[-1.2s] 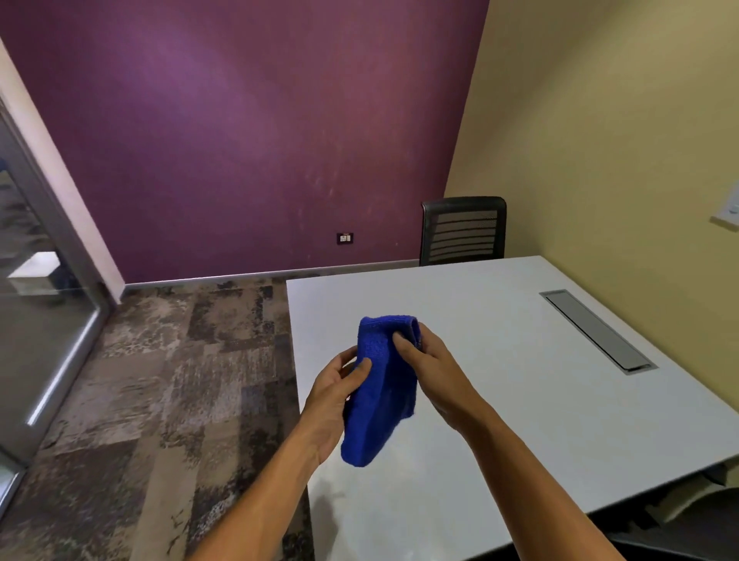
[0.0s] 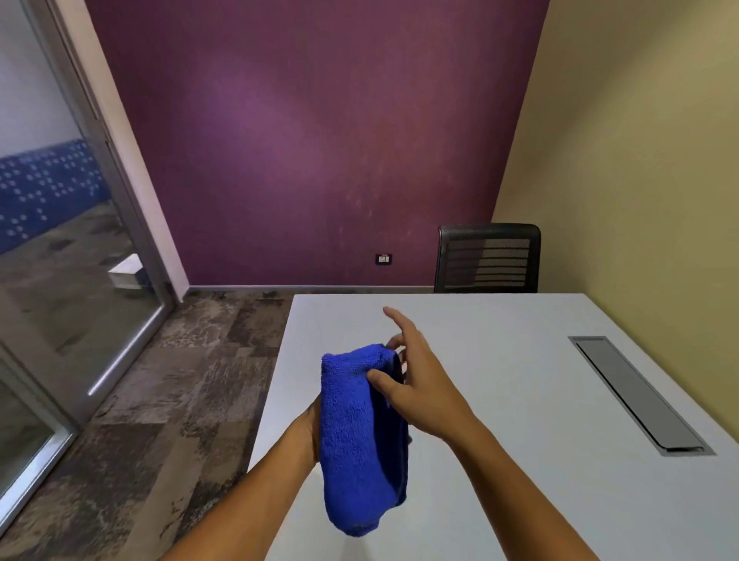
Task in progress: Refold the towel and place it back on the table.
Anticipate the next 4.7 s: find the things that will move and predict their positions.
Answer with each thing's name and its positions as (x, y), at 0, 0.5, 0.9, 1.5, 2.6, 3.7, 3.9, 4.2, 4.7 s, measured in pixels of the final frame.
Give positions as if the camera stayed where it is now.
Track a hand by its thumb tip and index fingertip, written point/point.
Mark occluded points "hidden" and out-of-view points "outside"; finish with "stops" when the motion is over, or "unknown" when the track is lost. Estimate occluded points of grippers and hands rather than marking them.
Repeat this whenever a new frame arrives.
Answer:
blue towel: (363, 437) (377, 452) (401, 368) (378, 356) (351, 355) (336, 321) (337, 313) (338, 315) (338, 320)
left hand: (379, 380)/(393, 395) (383, 393)/(395, 399) (363, 381)/(370, 375) (340, 366)/(330, 347) (324, 376)/(324, 349) (314, 333)/(315, 312) (315, 325)/(316, 305) stops
right hand: (368, 370)/(376, 314) (407, 374)/(400, 364) (442, 333)/(451, 322) (417, 346)/(423, 327) (387, 357)/(390, 343) (366, 324)/(364, 311) (365, 318)/(364, 305) (366, 319)/(364, 306) (357, 329)/(363, 316)

